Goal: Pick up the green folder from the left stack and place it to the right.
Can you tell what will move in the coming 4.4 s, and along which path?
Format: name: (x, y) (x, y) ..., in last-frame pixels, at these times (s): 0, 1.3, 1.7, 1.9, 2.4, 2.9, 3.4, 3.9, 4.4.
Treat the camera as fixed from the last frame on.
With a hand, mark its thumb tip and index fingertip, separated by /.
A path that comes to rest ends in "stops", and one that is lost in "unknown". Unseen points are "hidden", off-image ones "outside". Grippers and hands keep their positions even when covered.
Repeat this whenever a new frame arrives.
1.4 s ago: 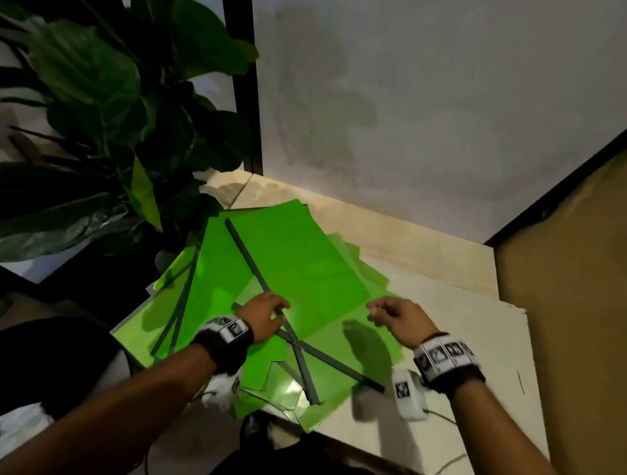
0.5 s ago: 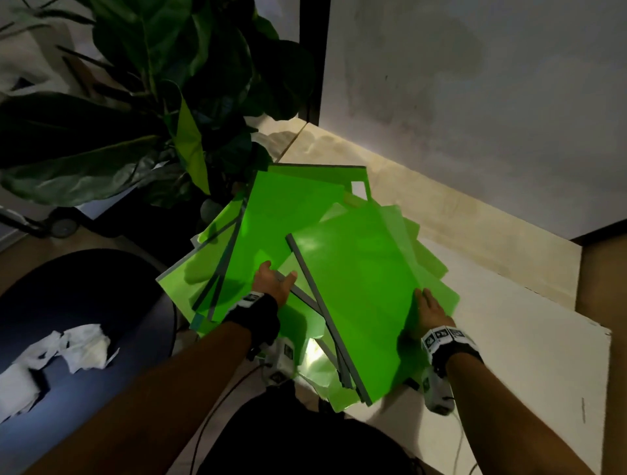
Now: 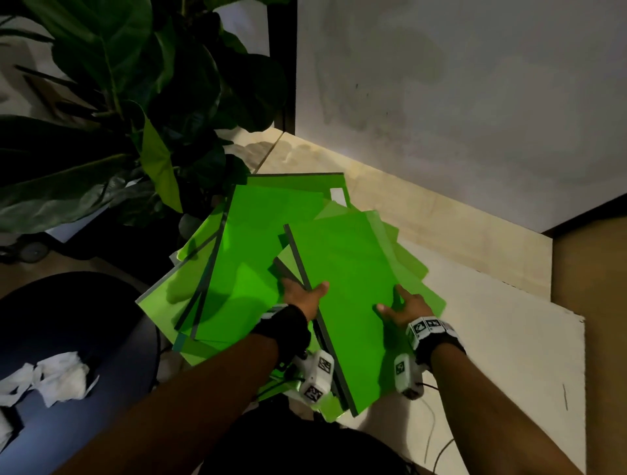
bright green folder with grey spine: (353, 304) (383, 313) (381, 316) (381, 317) (374, 319) (352, 321) (340, 331) (394, 339) (406, 222)
glossy bright green folders with grey spines: (257, 255) (269, 279) (269, 281) (268, 276) (273, 285) (270, 292) (275, 283) (263, 240) (365, 320)
left hand: (328, 282)/(283, 278) (233, 299)/(198, 267) (228, 298)/(202, 283) (209, 274)/(200, 262) (224, 291)/(208, 287) (250, 312)/(218, 297) (262, 314)/(228, 300) (209, 272)/(211, 247) (317, 336)/(300, 302)
right hand: (375, 306)/(398, 285) (426, 310)/(437, 300) (419, 311)/(436, 303) (420, 314)/(437, 300) (416, 313)/(432, 303) (388, 316)/(409, 303) (380, 323)/(406, 310) (433, 331)/(448, 314) (420, 298)/(424, 302)

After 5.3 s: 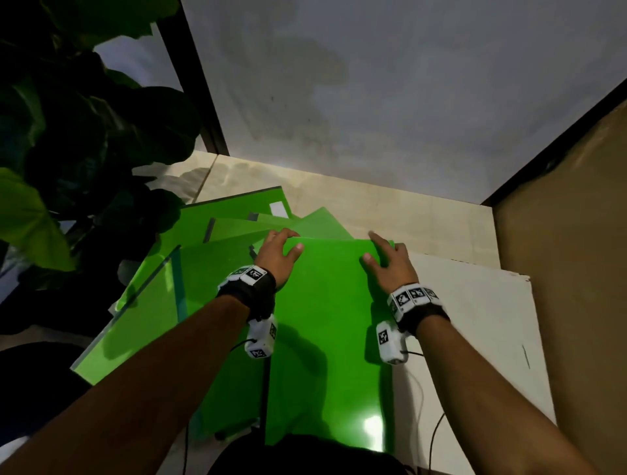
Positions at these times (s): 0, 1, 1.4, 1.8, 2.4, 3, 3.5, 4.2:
glossy bright green folders with grey spines: (331, 333) (325, 334) (317, 329) (340, 303) (370, 309) (355, 316) (366, 320) (439, 315)
green folder with teal spine: (220, 294) (220, 294) (220, 294) (227, 324) (205, 337) (173, 361) (142, 365) (259, 288)
left hand: (300, 244)/(298, 234) (283, 226)/(275, 241) (259, 267)/(254, 280) (217, 311)/(172, 322) (169, 341)/(137, 339) (129, 347)/(106, 348) (98, 351)/(73, 357) (221, 271)/(205, 271)
right hand: (364, 253)/(371, 230) (363, 293)/(378, 295) (354, 303)/(375, 298) (378, 272)/(382, 277) (407, 278)/(415, 288) (392, 288)/(398, 291) (402, 290)/(409, 301) (500, 308)/(505, 321)

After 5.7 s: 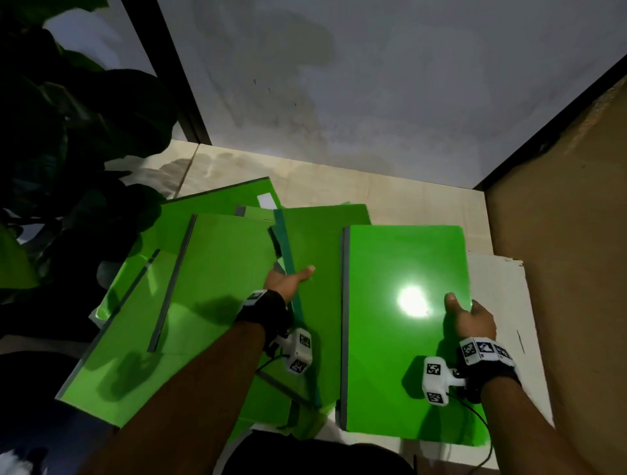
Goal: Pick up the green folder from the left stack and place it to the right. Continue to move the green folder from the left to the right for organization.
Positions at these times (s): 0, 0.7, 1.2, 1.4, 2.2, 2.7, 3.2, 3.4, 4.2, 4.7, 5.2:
glossy bright green folders with grey spines: (409, 325) (412, 334) (429, 335) (425, 333) hidden hidden hidden hidden hidden hidden hidden
green folder with teal spine: (323, 289) (268, 223) (327, 281) (335, 275) (385, 323) (390, 324) (398, 322) (397, 324) hidden hidden hidden
green folder labelled Permits: hidden hidden hidden hidden (316, 241) (313, 246) (276, 186) (282, 165) (311, 337) stops
left hand: (312, 268)/(285, 269) (206, 197)/(199, 184) (281, 248)/(265, 231) (296, 240)/(288, 224) (320, 267)/(274, 265) (307, 273)/(264, 258) (217, 160)/(205, 149) (197, 129)/(198, 116) (270, 298)/(243, 256) (285, 309)/(249, 266) (277, 238)/(276, 224)
right hand: (451, 296)/(464, 304) (446, 300)/(452, 305) (456, 317)/(453, 321) (447, 306)/(442, 311) (429, 301)/(434, 300) (435, 302)/(445, 300) (440, 300)/(443, 300) (438, 299)/(439, 300) (360, 288)/(369, 298) (351, 248)/(368, 220) (352, 247)/(360, 238)

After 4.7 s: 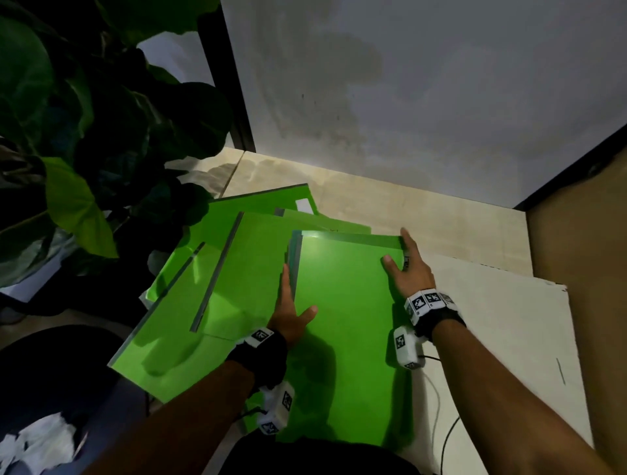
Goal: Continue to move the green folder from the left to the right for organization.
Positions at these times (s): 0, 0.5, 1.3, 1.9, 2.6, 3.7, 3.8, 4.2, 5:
green folder labelled Permits: (345, 333) (346, 334) (366, 333) (401, 345) (402, 353) (420, 356) (426, 355) (433, 349) (431, 344)
bunch of lime green folders with grey spines: (250, 274) (250, 274) (250, 274) (286, 289) (311, 265) (328, 265) (330, 266) (342, 228) (299, 120)
dark green folder with white labels: (245, 206) (245, 206) (245, 206) (245, 206) (245, 206) (254, 218) (255, 217) (268, 219) (268, 219)
left hand: (317, 307)/(286, 263) (315, 238)/(314, 226) (303, 268)/(299, 271) (245, 283)/(226, 264) (275, 246)/(253, 237) (290, 253)/(274, 243) (290, 251)/(274, 241) (304, 220)/(295, 212) (269, 139)/(249, 131)
right hand: (385, 255)/(403, 229) (386, 253)/(393, 245) (411, 301)/(411, 301) (440, 308)/(443, 321) (439, 314)/(447, 329) (460, 326)/(461, 343) (468, 327)/(469, 344) (484, 322)/(487, 336) (480, 321)/(478, 340)

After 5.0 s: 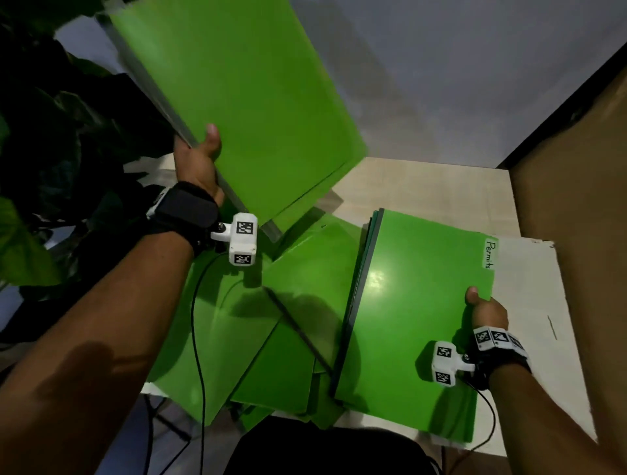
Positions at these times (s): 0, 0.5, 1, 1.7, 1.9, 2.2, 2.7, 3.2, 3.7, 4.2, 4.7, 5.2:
green folder labelled Permits: (421, 318) (436, 328) (448, 338) (445, 339) (450, 341) (449, 346) (487, 287) (463, 255) (458, 252) (414, 247) (405, 250) (381, 251)
bunch of lime green folders with grey spines: (240, 103) (302, 263) (333, 283) (345, 277) (369, 258) (359, 166) (401, 295) (406, 321) (411, 320) (419, 345) (419, 349) (404, 352)
left hand: (218, 127)/(196, 121) (256, 270)/(242, 275) (293, 279)/(266, 279) (310, 270)/(283, 265) (329, 255)/(294, 234) (318, 187)/(272, 154) (350, 273)/(322, 244) (356, 322)/(332, 282) (382, 246)/(372, 216) (399, 297)/(410, 258) (397, 285)/(364, 252) (476, 286)/(448, 261)
right hand: (468, 290)/(467, 309) (485, 287)/(488, 318) (497, 300)/(501, 315) (494, 297)/(500, 305) (500, 302)/(502, 311) (505, 309)/(507, 316) (493, 286)/(496, 288) (471, 272)/(453, 295) (479, 277)/(460, 290) (464, 279)/(456, 286) (449, 296)/(447, 290) (438, 308)/(443, 286)

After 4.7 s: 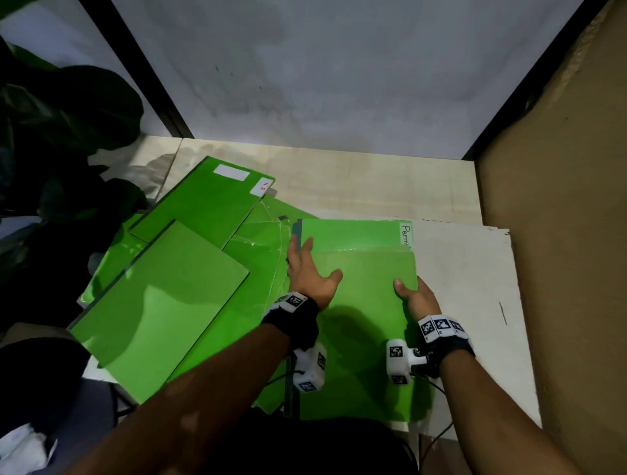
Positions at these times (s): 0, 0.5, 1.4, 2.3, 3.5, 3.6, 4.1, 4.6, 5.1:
green folder labelled Permits: (355, 237) (330, 238) (356, 244) (366, 244) (361, 244) (380, 246) (363, 237) (355, 243) (357, 242)
bunch of lime green folders with grey spines: (358, 331) (342, 335) (355, 334) (356, 338) (353, 336) (361, 339) hidden hidden hidden
light green folder with grey spine: (162, 306) (162, 306) (190, 301) (264, 273) (238, 182) (281, 210) (353, 324) (357, 335) (354, 332)
dark green folder with white labels: (206, 204) (206, 204) (206, 204) (194, 213) (246, 291) (283, 322) hidden hidden hidden
left hand: (340, 269)/(310, 239) (415, 269)/(393, 247) (173, 311)/(130, 274) (228, 241)/(209, 243) (190, 179)/(185, 169) (227, 198)/(225, 191) (314, 295)/(301, 247) (338, 267)/(335, 250) (203, 276)/(154, 260)
right hand: (395, 281)/(396, 276) (383, 292)/(391, 272) (391, 280)/(398, 285) (391, 284)/(398, 289) (390, 283)/(396, 289) (391, 283)/(395, 290) (414, 277)/(403, 298) (400, 280)/(398, 294) (394, 280)/(395, 297)

